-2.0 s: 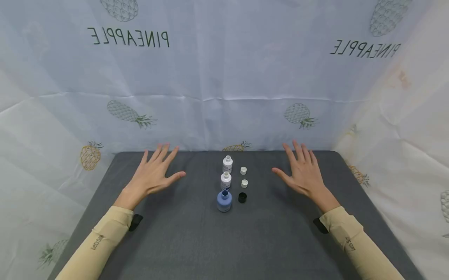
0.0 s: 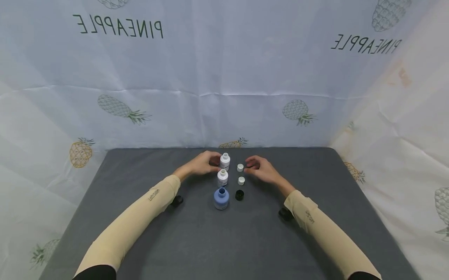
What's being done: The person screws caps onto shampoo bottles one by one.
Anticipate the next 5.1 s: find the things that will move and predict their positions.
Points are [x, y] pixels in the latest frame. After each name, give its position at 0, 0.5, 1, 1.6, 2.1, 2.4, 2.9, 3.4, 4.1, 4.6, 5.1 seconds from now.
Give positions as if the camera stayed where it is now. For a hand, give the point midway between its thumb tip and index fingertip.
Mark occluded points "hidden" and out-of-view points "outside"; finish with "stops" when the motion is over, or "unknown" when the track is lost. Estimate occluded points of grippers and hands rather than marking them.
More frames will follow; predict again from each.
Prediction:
small white bottle cap: [240, 167] [240, 167] [240, 167] [240, 167] [242, 163] [240, 155] [235, 152] [234, 150] stops
right hand: [245, 166] [245, 166] [242, 167] [240, 169] [241, 166] [240, 158] [234, 154] [233, 153] [231, 153] [230, 149] [228, 151]

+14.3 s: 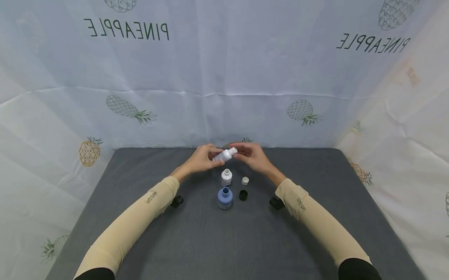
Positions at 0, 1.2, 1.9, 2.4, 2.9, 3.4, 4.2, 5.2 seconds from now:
right hand: [232, 151] [231, 152] [233, 149] [231, 152] [231, 152] [233, 151] [234, 150] [245, 153]

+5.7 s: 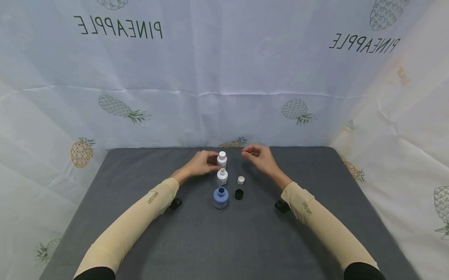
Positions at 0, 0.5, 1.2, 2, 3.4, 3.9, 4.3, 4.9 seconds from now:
small white bottle cap: [241, 180] [241, 180] [241, 180] [241, 179] [230, 168] [231, 166] [227, 164] [226, 164]
left hand: [221, 164] [211, 171] [219, 182] [222, 181] [215, 177] stops
right hand: [243, 153] [242, 157] [241, 173] [240, 182] [229, 171] [227, 170] [225, 166] [223, 166]

